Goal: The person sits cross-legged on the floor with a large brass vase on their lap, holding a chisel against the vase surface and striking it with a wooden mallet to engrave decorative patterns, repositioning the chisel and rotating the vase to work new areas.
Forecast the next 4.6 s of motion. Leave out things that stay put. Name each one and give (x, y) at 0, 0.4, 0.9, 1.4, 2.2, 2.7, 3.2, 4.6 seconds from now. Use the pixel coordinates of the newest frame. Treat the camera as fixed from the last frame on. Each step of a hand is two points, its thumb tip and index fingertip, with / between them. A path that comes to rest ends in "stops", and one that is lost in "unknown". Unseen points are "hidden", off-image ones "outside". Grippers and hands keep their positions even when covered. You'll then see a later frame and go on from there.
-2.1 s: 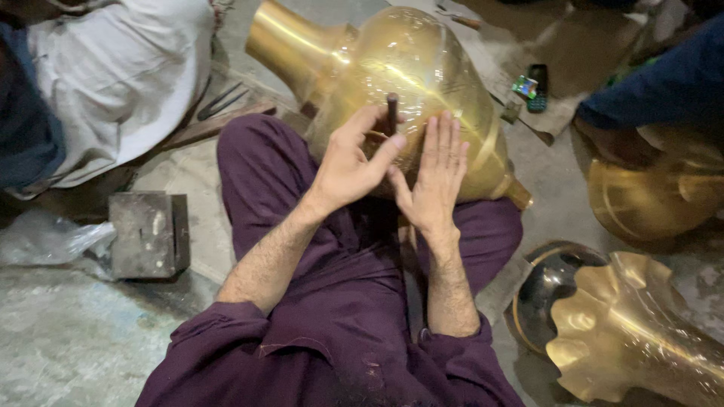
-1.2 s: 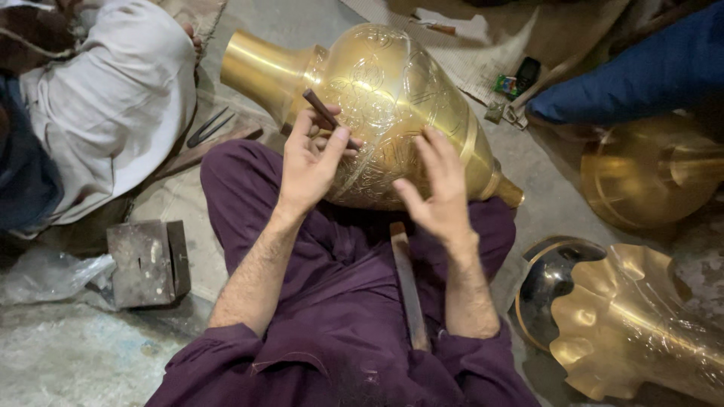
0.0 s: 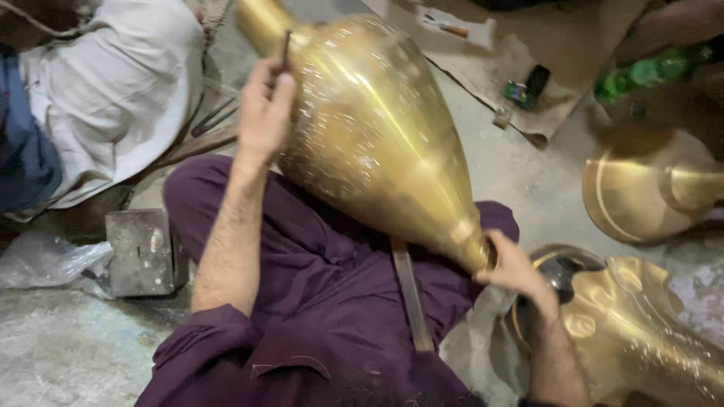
small dark metal chisel: (284, 57) (327, 58) (299, 56) (318, 129) (336, 59) (325, 66) (327, 65) (350, 66)
flat wooden mallet stick: (412, 294) (412, 294) (466, 303) (368, 211) (481, 138) (496, 105) (521, 23) (514, 48)
left hand: (292, 73)/(295, 62) (317, 78)/(319, 65) (299, 73)/(305, 60) (317, 142)/(316, 123) (351, 72)/(344, 53) (334, 79)/(325, 56) (338, 80)/(329, 52) (363, 84)/(356, 55)
right hand: (477, 273)/(482, 230) (430, 303)/(449, 290) (463, 342)/(457, 296) (395, 206)/(353, 177) (460, 175)/(465, 139) (488, 161)/(502, 119) (498, 128)/(521, 93) (477, 151)/(494, 98)

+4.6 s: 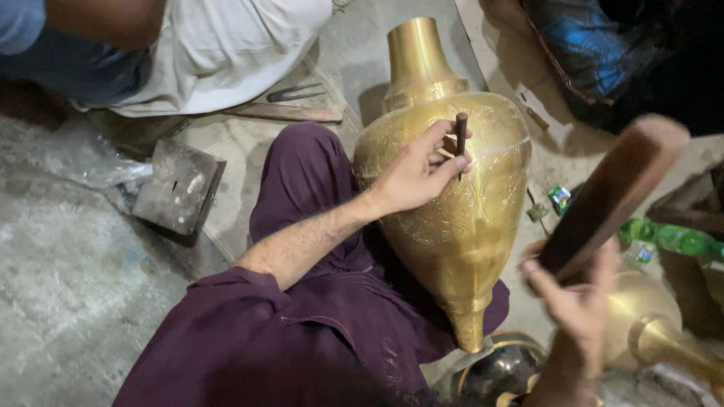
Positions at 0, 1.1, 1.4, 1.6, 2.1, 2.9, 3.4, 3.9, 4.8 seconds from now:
small dark metal chisel: (460, 141) (445, 157) (447, 166) (444, 167) (443, 168) (445, 165) (446, 165) (445, 165) (434, 150)
flat wooden mallet stick: (603, 206) (433, 230) (431, 239) (428, 242) (429, 240) (435, 234) (437, 235) (437, 235) (588, 241)
left hand: (463, 163)/(469, 134) (448, 185)/(452, 157) (444, 189)/(448, 171) (440, 192)/(444, 173) (442, 192)/(446, 168) (444, 188)/(449, 166) (444, 187)/(445, 177) (442, 188)/(445, 171) (438, 171)/(441, 143)
right hand: (527, 263)/(562, 229) (441, 259)/(456, 230) (440, 265)/(455, 237) (439, 267)/(452, 238) (441, 265)/(450, 239) (442, 262)/(453, 235) (438, 259)/(449, 234) (433, 260)/(448, 236) (532, 285)/(552, 275)

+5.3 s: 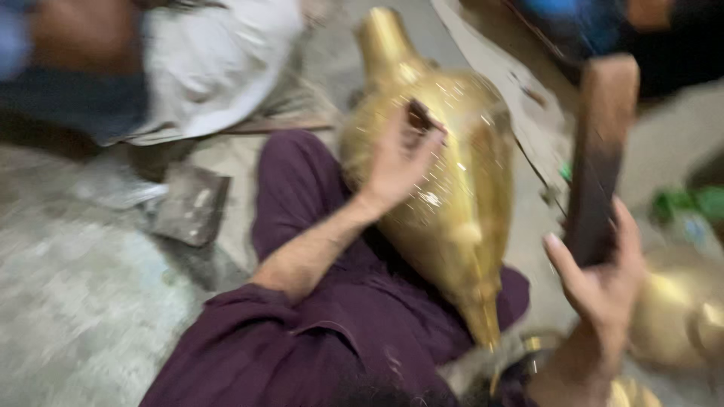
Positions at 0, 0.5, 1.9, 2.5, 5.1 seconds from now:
small dark metal chisel: (422, 118) (438, 110) (429, 121) hidden (437, 130)
flat wooden mallet stick: (598, 167) (601, 162) (546, 136) (495, 105) (512, 92)
left hand: (438, 136)/(430, 113) (451, 127)/(439, 106) (438, 135)/(430, 114) (433, 143)/(420, 126) (444, 141)/(440, 124)
right hand: (553, 238)/(605, 200) (559, 226)/(602, 197) (510, 195)/(535, 165) (546, 103)/(533, 81) (535, 91)/(527, 64)

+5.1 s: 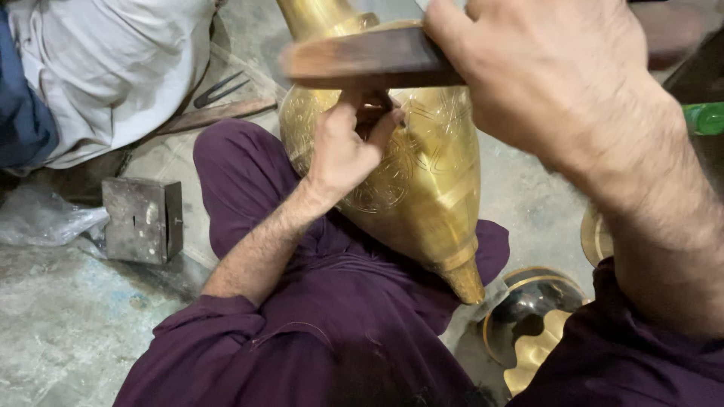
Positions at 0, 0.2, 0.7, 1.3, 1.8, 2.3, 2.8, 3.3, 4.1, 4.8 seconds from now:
small dark metal chisel: (382, 102) (377, 89) (380, 103) (384, 88) (385, 89) (396, 80) (406, 76) (403, 76) (404, 80) (418, 79)
flat wooden mallet stick: (452, 54) (432, 25) (427, 60) (454, 25) (474, 24) (493, 23) (497, 29) (499, 32) (470, 49) (501, 42)
left hand: (392, 113)/(384, 95) (389, 112)/(376, 93) (390, 113)/(379, 93) (387, 110)/(383, 84) (388, 114)/(384, 82) (397, 110)/(393, 79) (406, 106)/(395, 77) (399, 106)/(404, 66) (400, 110)/(402, 71) (409, 111)/(415, 81)
right hand: (479, 49)/(465, 17) (496, 43)/(495, 1) (471, 52)/(457, 19) (515, 37)/(522, 7) unknown

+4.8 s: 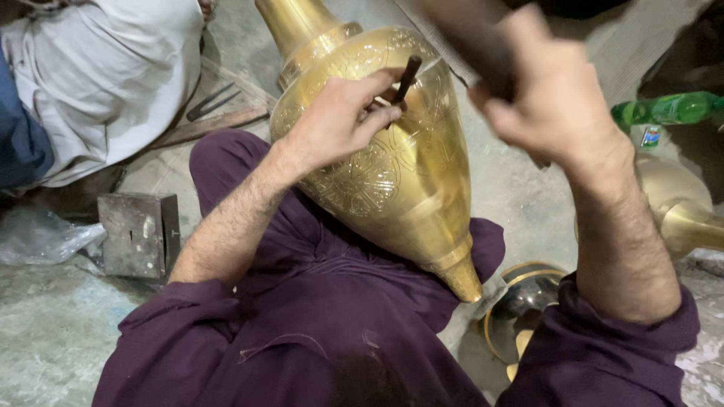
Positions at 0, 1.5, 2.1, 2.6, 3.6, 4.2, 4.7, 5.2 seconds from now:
small dark metal chisel: (405, 83) (393, 95) (390, 96) (390, 106) (379, 83) (394, 85) (399, 86) (393, 89)
flat wooden mallet stick: (481, 43) (446, 52) (437, 50) (436, 70) (503, 59) (511, 48) (495, 57) (496, 50)
left hand: (398, 114)/(402, 84) (390, 122)/(392, 92) (388, 124)/(390, 102) (389, 128)/(388, 97) (381, 109)/(383, 60) (392, 111)/(395, 69) (393, 113)/(399, 74) (385, 115)/(397, 71)
right hand: (480, 86)/(501, 26) (467, 82)/(486, 36) (460, 87)/(475, 39) (476, 88)/(483, 48) (497, 119)/(515, 98) (514, 82)/(540, 38) (487, 96)/(514, 43) (485, 90)/(518, 59)

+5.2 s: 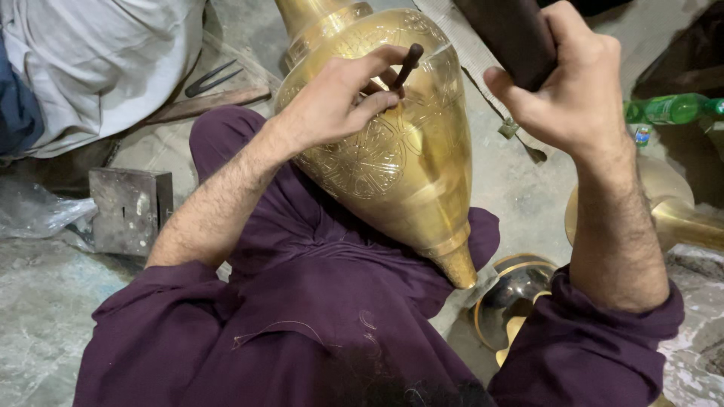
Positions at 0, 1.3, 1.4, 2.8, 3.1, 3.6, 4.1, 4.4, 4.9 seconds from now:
small dark metal chisel: (405, 70) (376, 82) (373, 82) (365, 84) (367, 86) (371, 90) (374, 93) stops
flat wooden mallet stick: (511, 34) (451, 50) (462, 52) hidden (436, 73) (433, 75) (420, 58) (418, 40) (415, 46)
left hand: (396, 96)/(410, 51) (378, 105)/(375, 72) (378, 105)/(372, 68) (375, 104)/(364, 83) (375, 109)/(364, 98) (382, 111)/(375, 94) (382, 110)/(374, 91) (384, 108)/(374, 91) (386, 112)/(378, 96)
right hand: (498, 74)/(532, 44) (486, 70)/(504, 43) (487, 67)/(507, 40) unknown

